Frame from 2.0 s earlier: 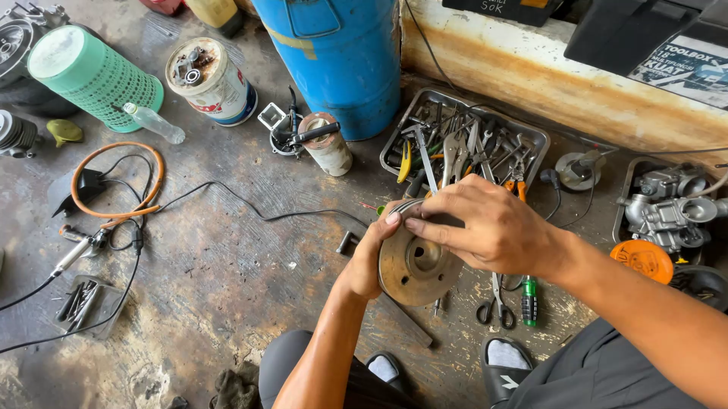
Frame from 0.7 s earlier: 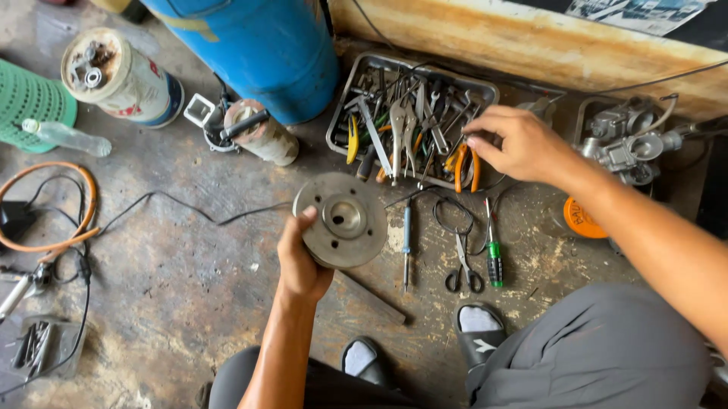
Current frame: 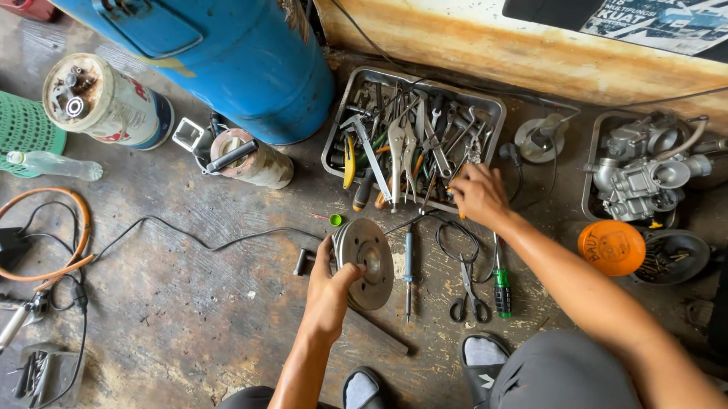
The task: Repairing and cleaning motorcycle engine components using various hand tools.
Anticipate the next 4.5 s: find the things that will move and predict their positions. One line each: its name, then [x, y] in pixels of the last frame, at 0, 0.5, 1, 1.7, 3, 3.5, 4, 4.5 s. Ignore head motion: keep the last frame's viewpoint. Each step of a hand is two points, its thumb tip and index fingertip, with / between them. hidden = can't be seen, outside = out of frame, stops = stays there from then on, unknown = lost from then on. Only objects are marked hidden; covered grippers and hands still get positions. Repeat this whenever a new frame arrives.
round finned metal cylinder head: [364, 264] [364, 263] [359, 263] [359, 258] [399, 324] [404, 334] [408, 332] [402, 330]
screwdriver with gray and orange handle: hidden hidden hidden [495, 176] [617, 215] [589, 334] [531, 264] [583, 391]
left hand: [356, 270]/[339, 233] [358, 269]/[342, 228] [353, 267]/[337, 230] [338, 258]/[329, 230] [357, 324]/[365, 273] [376, 329]/[377, 279] [382, 318]/[386, 277] [376, 316]/[379, 278]
right hand: [455, 188]/[455, 189] [441, 196]/[450, 196] [447, 192]/[458, 188] [486, 178]/[493, 167] [456, 311]/[508, 258] [428, 341]/[433, 343] [430, 313]/[431, 321] [419, 334]/[439, 346]

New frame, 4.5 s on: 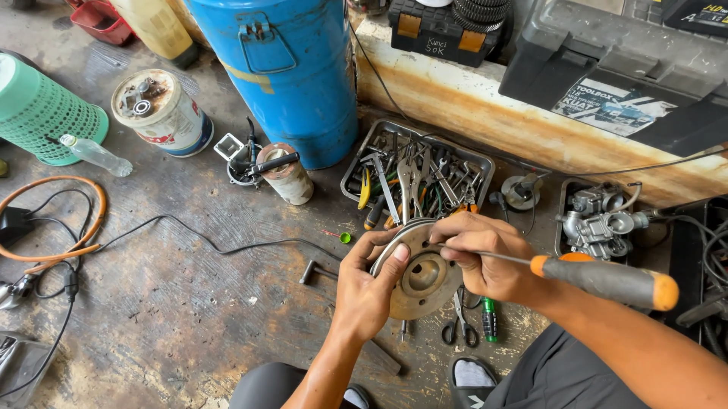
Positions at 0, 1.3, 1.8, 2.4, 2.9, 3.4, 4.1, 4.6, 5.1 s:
round finned metal cylinder head: [419, 270] [419, 268] [412, 264] [403, 251] [403, 252] [411, 256] [415, 264] [420, 270] [422, 271]
screwdriver with gray and orange handle: [544, 266] [565, 203] [574, 270] [532, 306] [536, 305] [574, 252] [528, 212] [489, 174] [547, 157]
left hand: [403, 252]/[403, 235] [393, 253]/[398, 237] [398, 252]/[398, 231] [390, 245]/[382, 221] [387, 246]/[383, 220] [394, 257]/[394, 228] [421, 276]/[399, 224] [423, 271]/[409, 237] [423, 273]/[409, 238]
right hand: [441, 249]/[457, 244] [458, 237]/[477, 230] [447, 251]/[462, 249] [438, 253]/[429, 238] [440, 253]/[435, 241] [451, 249]/[454, 243] [454, 254]/[453, 250] [446, 237]/[455, 246] [471, 231]/[467, 246]

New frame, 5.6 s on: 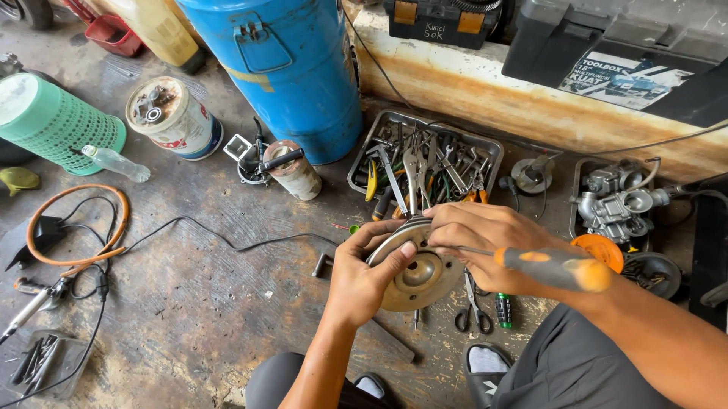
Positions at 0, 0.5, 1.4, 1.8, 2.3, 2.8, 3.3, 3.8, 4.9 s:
round finned metal cylinder head: [416, 266] [416, 267] [417, 265] [416, 260] [408, 259] [407, 258] [401, 257] [397, 257] [407, 263]
screwdriver with gray and orange handle: [506, 258] [481, 194] [458, 158] [506, 128] [417, 297] [396, 294] [426, 281] [414, 306] [498, 216]
left hand: [413, 248]/[404, 226] [421, 252]/[411, 231] [422, 258]/[412, 232] [410, 243]/[403, 224] [395, 232]/[394, 221] [406, 235]/[400, 224] [390, 236]/[386, 222] [386, 233]/[382, 221] [393, 235]/[395, 222]
right hand: [442, 242]/[438, 247] [439, 232]/[444, 239] [443, 226]/[445, 238] [480, 202]/[466, 218] [439, 247]/[423, 235] [425, 237]/[424, 229] [455, 236]/[458, 236] [420, 242]/[412, 238] [425, 229]/[424, 235]

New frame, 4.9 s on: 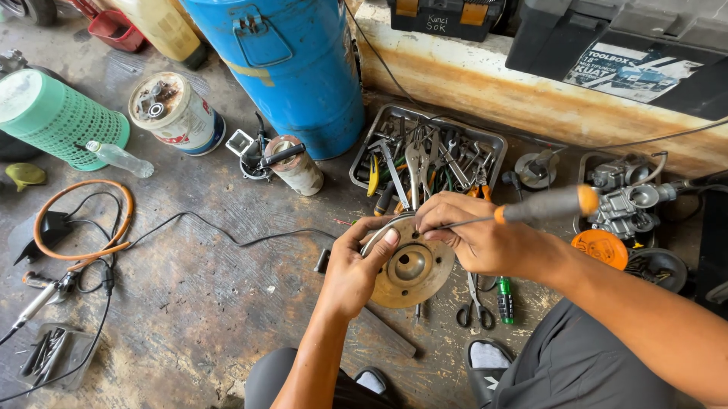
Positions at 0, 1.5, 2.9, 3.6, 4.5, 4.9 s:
round finned metal cylinder head: [408, 261] [412, 265] [417, 227] [414, 232] [413, 250] [403, 238]
screwdriver with gray and orange handle: [500, 215] [510, 186] [488, 260] [492, 261] [539, 254] [524, 285]
left hand: [394, 233]/[397, 220] [407, 243]/[405, 227] [420, 233]/[409, 211] [383, 224]/[364, 199] [363, 242]/[389, 207] [347, 231]/[363, 205]
right hand: [427, 227]/[425, 233] [435, 239]/[447, 239] [425, 226]/[421, 189] [425, 230]/[420, 189] [474, 188]/[437, 159] [430, 257]/[401, 244]

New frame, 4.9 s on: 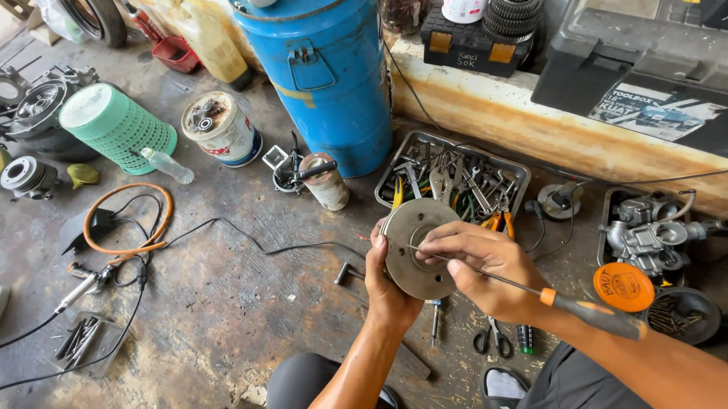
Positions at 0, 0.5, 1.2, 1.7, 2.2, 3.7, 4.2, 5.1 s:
round finned metal cylinder head: [424, 249] [420, 244] [417, 235] [414, 234] [406, 231] [344, 231] [361, 242] [395, 241]
screwdriver with gray and orange handle: [540, 294] [530, 317] [508, 341] [488, 356] [484, 352] [535, 262] [563, 285] [527, 357]
left hand: [373, 237]/[389, 215] [371, 234]/[382, 214] [364, 238]/[401, 207] [367, 239]/[405, 212] [361, 230]/[400, 207] [282, 243]/[309, 213] [289, 249]/[324, 221] [331, 235]/[379, 210]
right hand: [452, 264]/[426, 251] [433, 277]/[426, 266] [427, 272]/[418, 266] [423, 284]/[423, 273] [413, 269]/[413, 266] [451, 251]/[445, 257] [463, 249]/[453, 242] [436, 303]/[424, 284]

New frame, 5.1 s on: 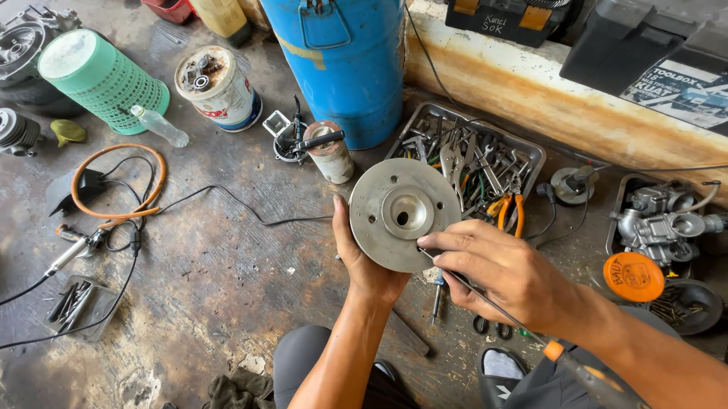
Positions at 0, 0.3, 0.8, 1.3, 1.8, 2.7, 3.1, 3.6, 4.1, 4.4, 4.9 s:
round finned metal cylinder head: [404, 215] [402, 213] [401, 211] [400, 211] [410, 213] [410, 215] [410, 216] [424, 222] [447, 252] [449, 249] [445, 245]
screwdriver with gray and orange handle: [547, 345] [528, 352] [512, 351] [544, 347] [562, 322] [524, 349] [561, 337] [574, 328] [583, 337] [568, 355] [565, 340]
left hand: [335, 206]/[388, 181] [335, 205]/[384, 180] [330, 195]/[384, 182] [333, 198]/[380, 184] [343, 191]/[393, 181] [343, 190]/[398, 185] [341, 191]/[394, 185] [349, 191]/[428, 194] [385, 194]/[459, 217] [388, 193]/[459, 217] [386, 188]/[460, 210]
right hand: [448, 284]/[437, 263] [446, 281]/[437, 259] [436, 262]/[431, 255] [455, 259]/[451, 254] [448, 269]/[437, 261] [437, 263]/[432, 259] [449, 261]/[444, 251] [448, 275]/[439, 268] [454, 288]/[447, 282] [450, 289]/[449, 281] [448, 276]/[444, 266]

